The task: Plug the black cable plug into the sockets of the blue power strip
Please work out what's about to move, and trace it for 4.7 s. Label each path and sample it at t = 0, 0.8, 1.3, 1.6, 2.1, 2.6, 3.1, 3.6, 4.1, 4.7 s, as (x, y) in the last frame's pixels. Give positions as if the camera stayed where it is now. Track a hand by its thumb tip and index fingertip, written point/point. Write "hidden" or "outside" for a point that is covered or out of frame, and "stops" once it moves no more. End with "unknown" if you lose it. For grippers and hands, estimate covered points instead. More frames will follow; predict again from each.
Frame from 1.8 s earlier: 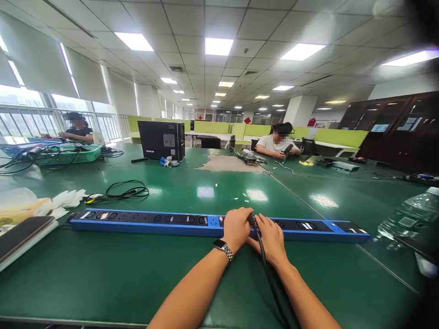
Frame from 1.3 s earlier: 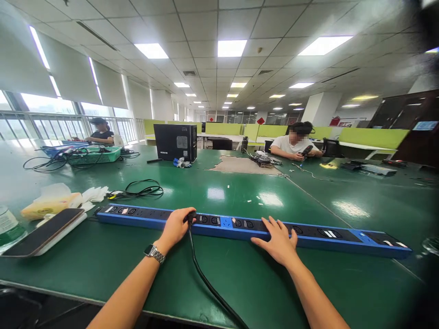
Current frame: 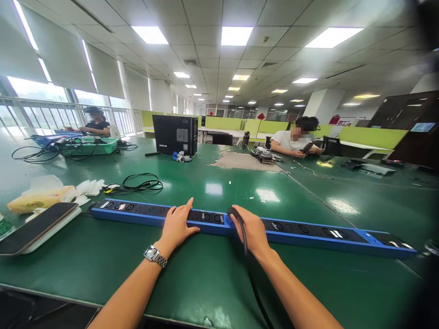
black power cable plug: (234, 213) (215, 202) (195, 213) (194, 215) (254, 209) (268, 225) (258, 212) (234, 219) (230, 220) (273, 220)
left hand: (197, 227)/(194, 199) (218, 206)/(219, 195) (198, 216)/(200, 208) (192, 224)/(198, 202) (193, 228)/(194, 208) (222, 226)/(222, 209) (250, 216)/(258, 206) (229, 223)/(235, 214) (227, 227)/(230, 208) (232, 229)/(229, 213)
right hand: (232, 213)/(230, 205) (235, 232)/(243, 213) (225, 229)/(234, 211) (198, 224)/(203, 204) (247, 208)/(247, 199) (262, 228)/(270, 210) (265, 237)/(273, 219) (241, 231)/(244, 212) (230, 224)/(228, 210) (273, 224)/(271, 216)

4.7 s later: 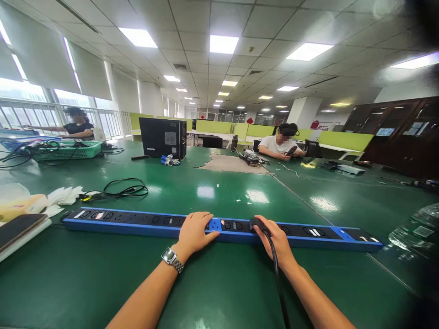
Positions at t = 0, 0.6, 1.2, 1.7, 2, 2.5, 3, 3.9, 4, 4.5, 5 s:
black power cable plug: (257, 223) (256, 227) (175, 218) (178, 219) (176, 220) (219, 221) (216, 226) (178, 220) (177, 220) (249, 222) (258, 224)
left hand: (217, 234)/(215, 217) (255, 228)/(259, 222) (174, 221)/(180, 213) (175, 232)/(180, 205) (175, 230)/(178, 204) (179, 233)/(178, 203) (209, 232)/(211, 214) (178, 231)/(183, 205) (175, 233)/(178, 202) (181, 232)/(179, 203) (187, 228)/(184, 204)
right hand: (256, 227)/(255, 219) (251, 241)/(258, 220) (242, 232)/(248, 219) (180, 228)/(178, 212) (177, 222)/(172, 214) (216, 224)/(213, 216) (216, 233)/(216, 212) (185, 231)/(185, 213) (177, 227)/(173, 214) (245, 222)/(244, 215) (254, 226)/(250, 217)

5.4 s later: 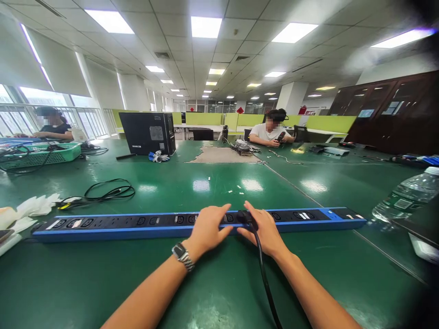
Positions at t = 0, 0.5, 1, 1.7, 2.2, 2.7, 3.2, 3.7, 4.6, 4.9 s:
black power cable plug: (246, 218) (202, 205) (207, 216) (252, 201) (245, 212) (242, 214) (247, 217) (198, 214) (200, 214) (205, 218)
left hand: (231, 227)/(231, 205) (205, 208)/(207, 198) (203, 220)/(207, 211) (201, 229)/(200, 205) (201, 230)/(201, 206) (204, 229)/(204, 206) (244, 214)/(252, 208) (198, 216)/(200, 209) (204, 217)/(206, 211) (205, 229)/(208, 204)
right hand: (239, 225)/(243, 203) (239, 228)/(244, 208) (237, 225)/(242, 208) (245, 202)/(245, 195) (241, 214)/(237, 207) (240, 217)/(237, 208) (240, 228)/(245, 207) (237, 230)/(246, 208) (237, 229)/(244, 210) (212, 227)/(213, 208)

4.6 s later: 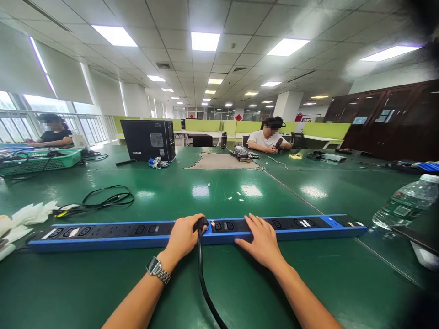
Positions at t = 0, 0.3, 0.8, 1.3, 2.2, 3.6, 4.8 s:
black power cable plug: (201, 223) (206, 226) (249, 220) (248, 226) (164, 224) (206, 225) (162, 225)
left hand: (205, 226)/(207, 219) (206, 239)/(209, 213) (209, 241)/(206, 209) (246, 233)/(249, 218) (167, 228)/(172, 219) (170, 239)/(167, 209) (165, 227)/(168, 218)
right hand: (239, 238)/(246, 218) (213, 236)/(215, 216) (247, 221)/(245, 214) (242, 238)/(247, 218) (226, 234)/(233, 217) (203, 227)/(201, 220) (201, 235)/(207, 217)

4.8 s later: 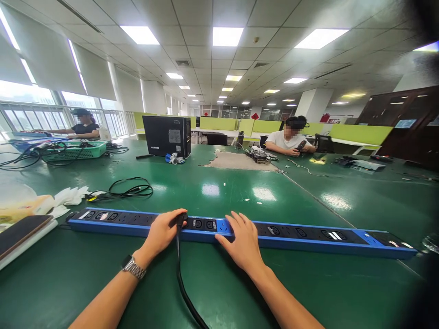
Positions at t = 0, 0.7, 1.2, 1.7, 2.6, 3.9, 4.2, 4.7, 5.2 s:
black power cable plug: (180, 219) (195, 214) (228, 222) (226, 225) (184, 222) (265, 229) (271, 230) (219, 218) (224, 225)
left hand: (184, 222)/(186, 214) (183, 234)/(183, 203) (186, 232)/(184, 205) (223, 236)/(228, 217) (186, 227)/(189, 210) (219, 233)/(218, 214) (267, 236)/(271, 224) (215, 221)/(221, 213) (221, 240)/(220, 205)
right hand: (219, 234)/(225, 217) (193, 215)/(193, 207) (224, 223)/(223, 221) (228, 239)/(236, 213) (212, 234)/(219, 214) (261, 232)/(258, 220) (262, 240)/(267, 221) (258, 241)/(266, 222) (227, 235)/(229, 216)

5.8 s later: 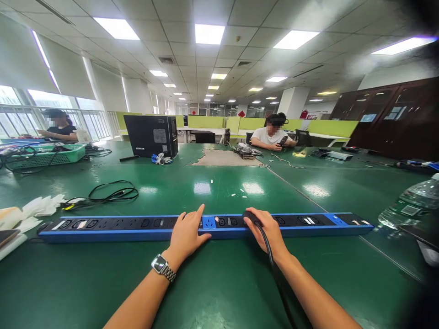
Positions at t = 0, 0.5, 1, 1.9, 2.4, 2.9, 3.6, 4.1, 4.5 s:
black power cable plug: (250, 217) (253, 220) (199, 213) (235, 208) (250, 215) (248, 221) (239, 191) (170, 214) (174, 218)
left hand: (208, 233)/(205, 205) (252, 226)/(254, 211) (202, 215)/(201, 205) (201, 235)/(200, 216) (201, 235)/(201, 216) (238, 230)/(238, 210) (235, 195)/(239, 184) (174, 216)/(177, 211) (176, 219)/(179, 213)
right hand: (247, 219)/(246, 212) (249, 234)/(254, 216) (247, 234)/(253, 215) (227, 207)/(228, 200) (247, 217)/(244, 212) (245, 229)/(257, 208) (245, 234)/(254, 215) (247, 229)/(257, 212) (247, 229)/(258, 212)

